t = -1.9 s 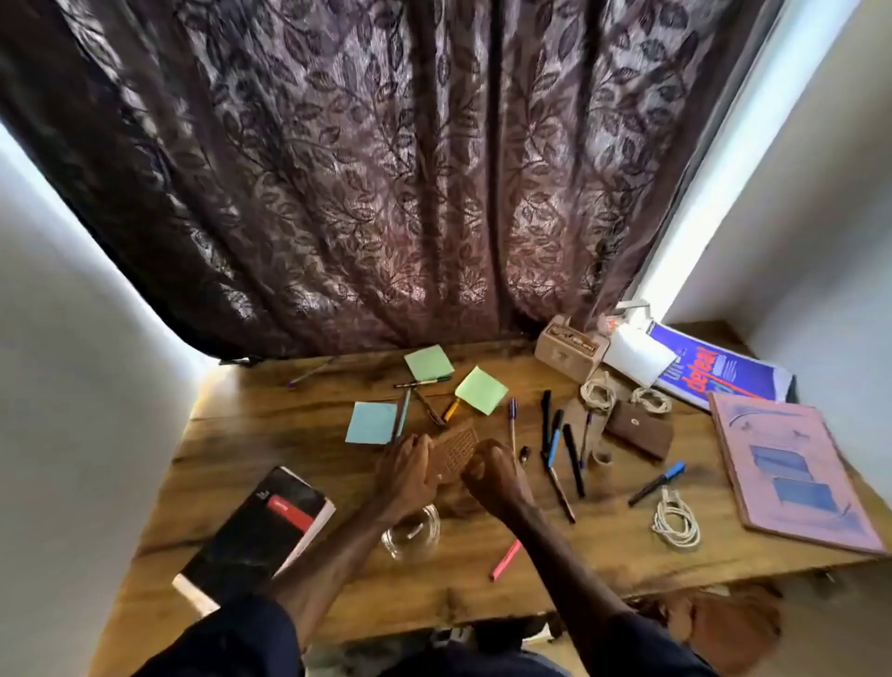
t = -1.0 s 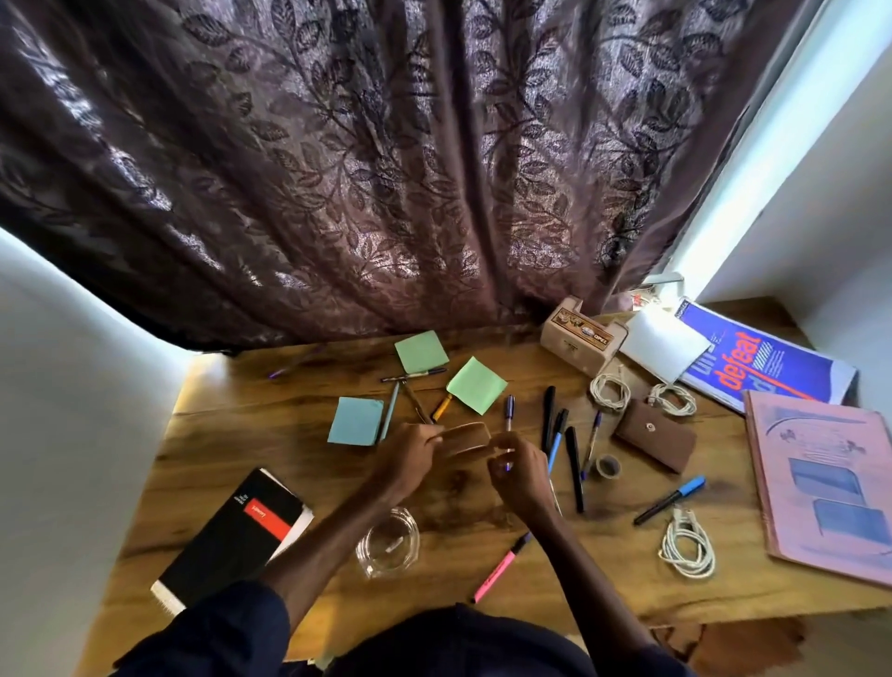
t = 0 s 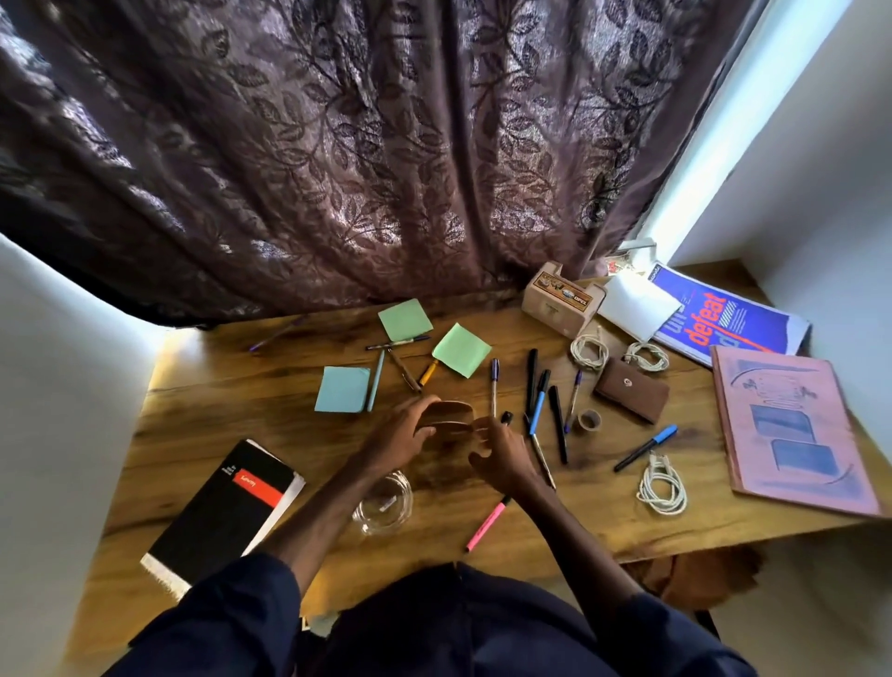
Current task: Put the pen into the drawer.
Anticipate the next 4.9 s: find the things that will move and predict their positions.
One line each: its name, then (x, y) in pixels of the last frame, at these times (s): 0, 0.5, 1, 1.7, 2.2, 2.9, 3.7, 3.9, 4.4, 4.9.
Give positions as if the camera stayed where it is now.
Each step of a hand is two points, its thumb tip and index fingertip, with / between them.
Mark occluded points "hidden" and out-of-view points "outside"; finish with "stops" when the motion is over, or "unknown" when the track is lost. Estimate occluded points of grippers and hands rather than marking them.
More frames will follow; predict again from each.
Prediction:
white paper napkins: (637, 304) (637, 304) (637, 304) (637, 304) (628, 301) (633, 275) (499, 320) (482, 335) (454, 347) (418, 361)
left hand: (432, 428)/(438, 393) (444, 426)/(434, 383) (476, 383)/(463, 342) (578, 325)/(585, 294) (577, 314)/(593, 291) (607, 317)/(595, 292) (462, 318)/(464, 316) (437, 325)/(435, 328) (408, 330)/(407, 331) (408, 325)/(407, 337)
right hand: (474, 456)/(475, 426) (478, 448)/(487, 415) (507, 400)/(513, 379) (630, 325)/(629, 318) (634, 304)/(674, 289) (647, 275)/(650, 274) (510, 317)/(524, 302) (494, 333)/(508, 319) (495, 327)/(496, 324) (403, 332)/(408, 350)

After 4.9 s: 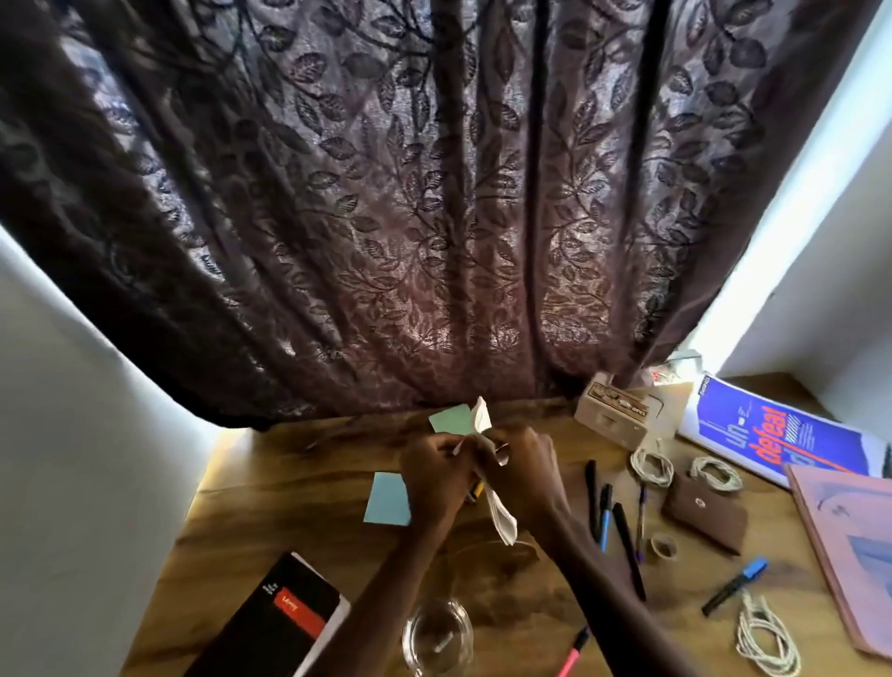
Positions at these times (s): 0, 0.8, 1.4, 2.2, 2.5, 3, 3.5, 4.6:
wooden napkin holder: (492, 556) (492, 556) (492, 556) (492, 556) (497, 550) (494, 541) (495, 483) (325, 466)
white paper napkins: (492, 475) (517, 493) (509, 500) (483, 535) (496, 528) (494, 522) (525, 498) (312, 471)
left hand: (485, 437)/(481, 449) (490, 433)/(496, 457) (495, 495)/(488, 458) (457, 531)/(457, 508) (473, 550)/(469, 498) (466, 531)/(442, 484) (533, 540)/(510, 493) (329, 499)/(300, 493)
right hand: (478, 443)/(482, 462) (483, 487)/(496, 474) (506, 485)/(507, 478) (506, 528)/(504, 513) (512, 544)/(510, 496) (509, 548)/(508, 505) (516, 512)/(545, 506) (360, 518)/(362, 518)

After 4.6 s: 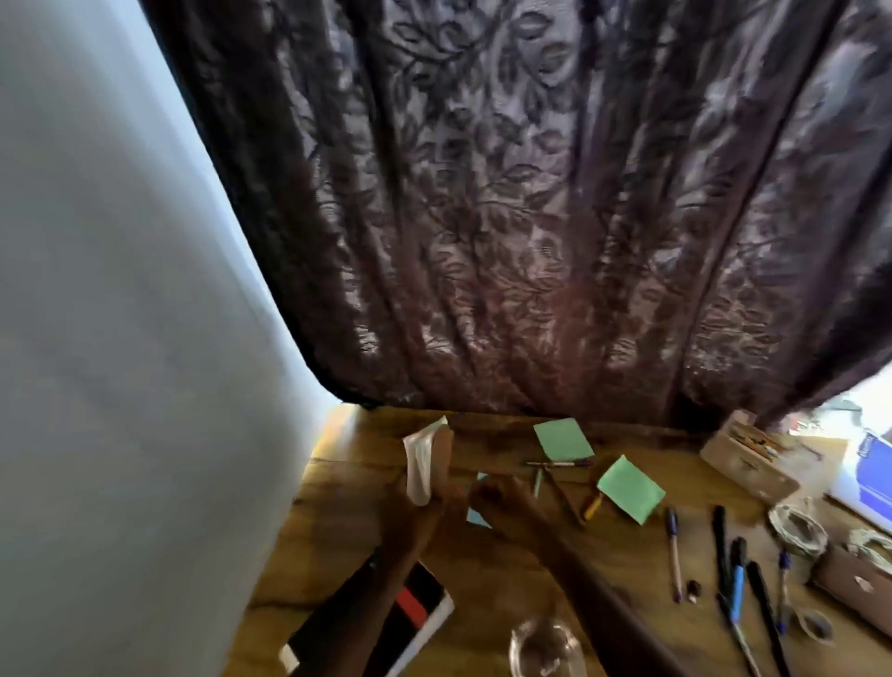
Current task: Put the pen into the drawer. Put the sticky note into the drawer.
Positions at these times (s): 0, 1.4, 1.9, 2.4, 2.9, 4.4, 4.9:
wooden napkin holder: (440, 458) (338, 455) stops
white paper napkins: (421, 459) (321, 453) (311, 474) stops
left hand: (447, 492)/(416, 480) (358, 493)/(315, 472) (515, 567)/(520, 550) outside outside outside outside
right hand: (474, 518)/(474, 518) (452, 509)/(452, 511) (586, 621)/(594, 634) outside outside outside outside

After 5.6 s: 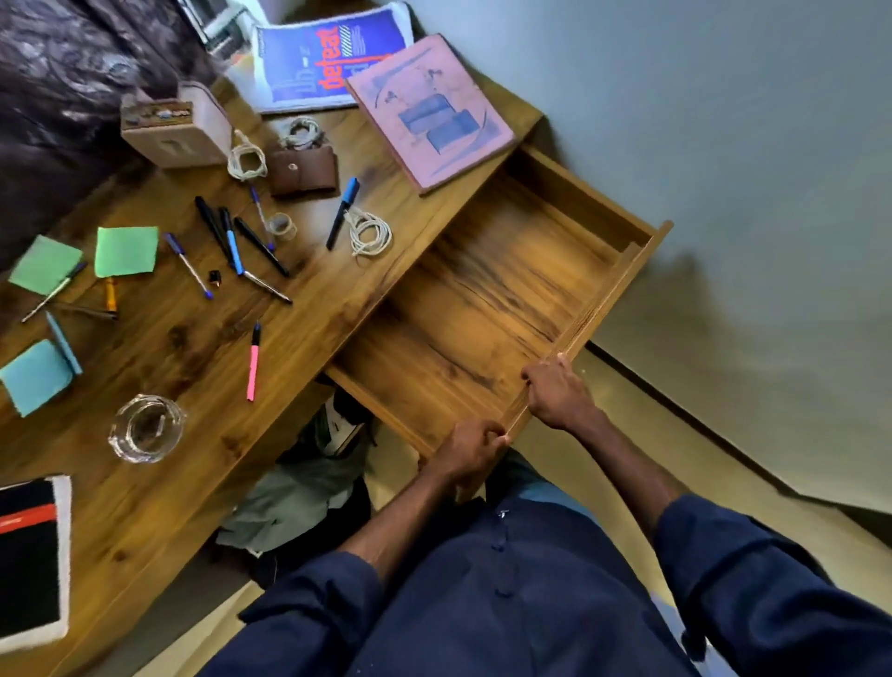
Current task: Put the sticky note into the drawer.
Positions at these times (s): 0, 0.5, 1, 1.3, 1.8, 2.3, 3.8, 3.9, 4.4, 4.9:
wooden desk drawer: (488, 300) (508, 313) (519, 319) (533, 319) stops
small black sharpener: (215, 278) (215, 278) (215, 278) (215, 278) (215, 278) (212, 287) (422, 364) (413, 364) (395, 357) (374, 366)
left hand: (507, 434)/(506, 434) (545, 474)/(545, 483) (532, 478)/(539, 474) (427, 416)/(438, 411) (194, 377)/(202, 363) (185, 343)/(165, 310) (358, 388)/(362, 378) (365, 396)/(364, 380) (366, 382)/(366, 378) (332, 378)/(335, 368)
right hand: (531, 388)/(526, 386) (561, 439)/(568, 421) (555, 455)/(564, 448) (456, 415)/(460, 410) (275, 363)/(271, 366) (224, 290)/(218, 288) (414, 374)/(418, 374) (405, 374)/(410, 375) (394, 367)/(393, 362) (331, 346)/(345, 344)

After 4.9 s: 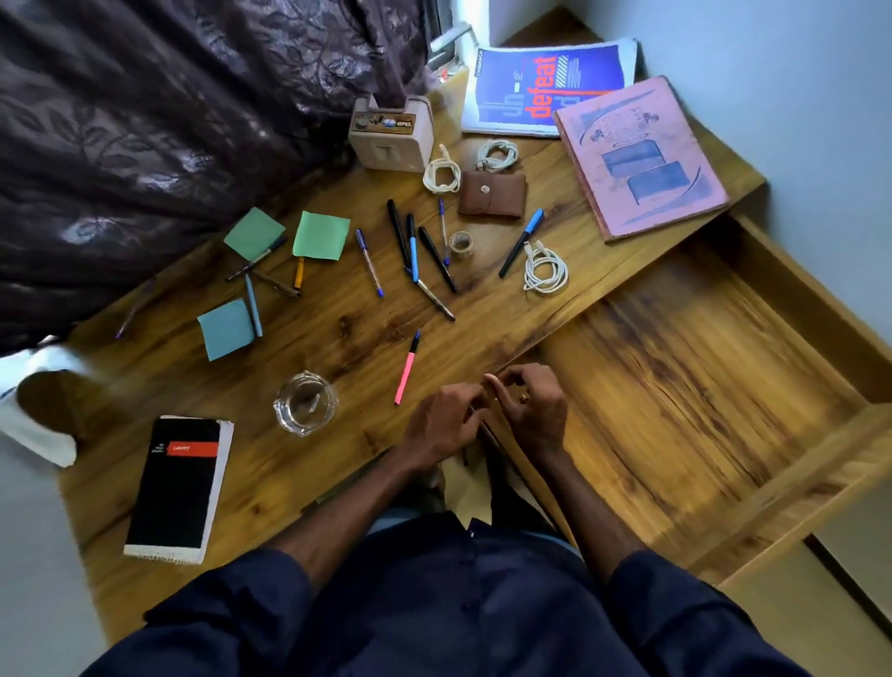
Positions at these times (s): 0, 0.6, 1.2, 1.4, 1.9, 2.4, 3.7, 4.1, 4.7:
clear glass ashtray: (305, 402) (310, 401) (223, 404) (149, 424) (101, 471) (101, 476) stops
pink pen with black cap: (407, 367) (407, 367) (407, 367) (407, 367) (407, 367) (407, 367) (407, 367) (407, 356) (386, 359)
silver pen with dark tip: (432, 296) (432, 296) (432, 296) (432, 296) (432, 296) (432, 296) (432, 296) (431, 296) (432, 316)
left hand: (486, 410)/(491, 401) (277, 434)/(275, 426) (205, 425)/(208, 432) (138, 448)/(140, 453) (91, 493)/(97, 512) (101, 495)/(114, 507) (328, 372)/(322, 363) (414, 358)/(397, 353) (391, 353)/(381, 360)
right hand: (493, 379)/(506, 380) (315, 397)/(330, 390) (216, 396)/(216, 397) (153, 414)/(152, 418) (149, 440)/(155, 449) (172, 433)/(177, 441) (374, 367)/(375, 372) (437, 312)/(444, 312) (438, 332)/(441, 328)

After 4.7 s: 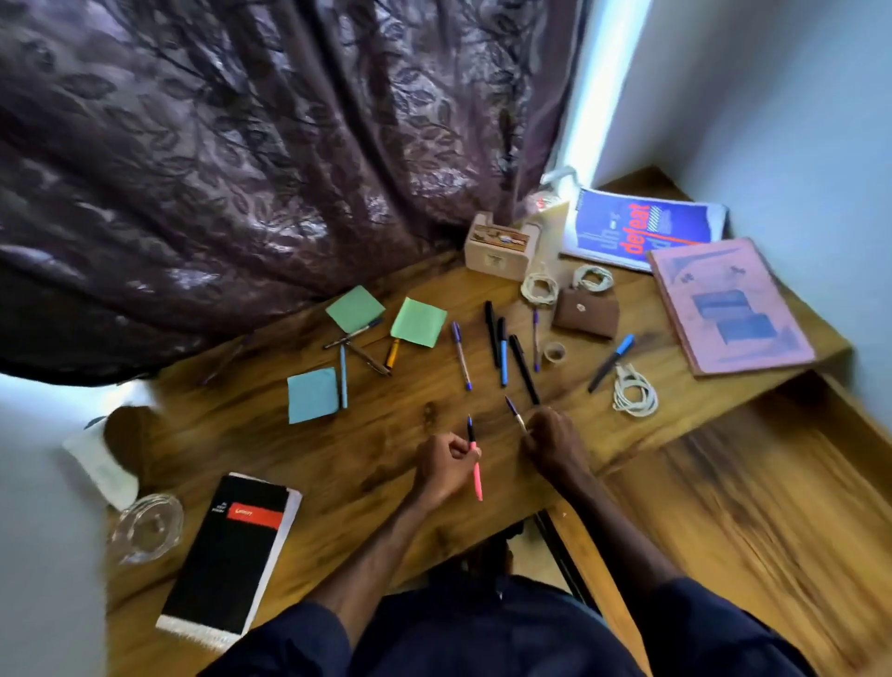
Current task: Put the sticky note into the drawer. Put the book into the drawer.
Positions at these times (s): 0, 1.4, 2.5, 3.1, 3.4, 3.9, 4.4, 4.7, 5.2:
pink pen with black cap: (475, 458) (617, 561) (635, 558) (633, 555) stops
silver pen with dark tip: (520, 420) (643, 545) stops
thin blue ballpoint pen: (537, 339) (537, 339) (537, 339) (537, 339) (537, 339) (538, 337) (535, 340) (579, 398) (677, 490)
black pen: (524, 368) (524, 368) (524, 368) (524, 368) (524, 368) (524, 368) (524, 368) (529, 361) (608, 420)
left hand: (480, 452)/(469, 458) (615, 557)/(596, 561) (639, 558)/(611, 546) (575, 448)/(572, 449) (497, 394)/(496, 399) (470, 368)/(470, 371) (507, 360)/(503, 365) (547, 368)/(526, 371) (631, 448)/(619, 448)
right hand: (530, 439)/(532, 435) (660, 566)/(657, 561) (655, 559)/(656, 545) (593, 453)/(589, 440) (541, 393)/(536, 389) (536, 328)/(550, 331) (532, 333)/(545, 350) (576, 388)/(581, 398) (676, 487)/(679, 493)

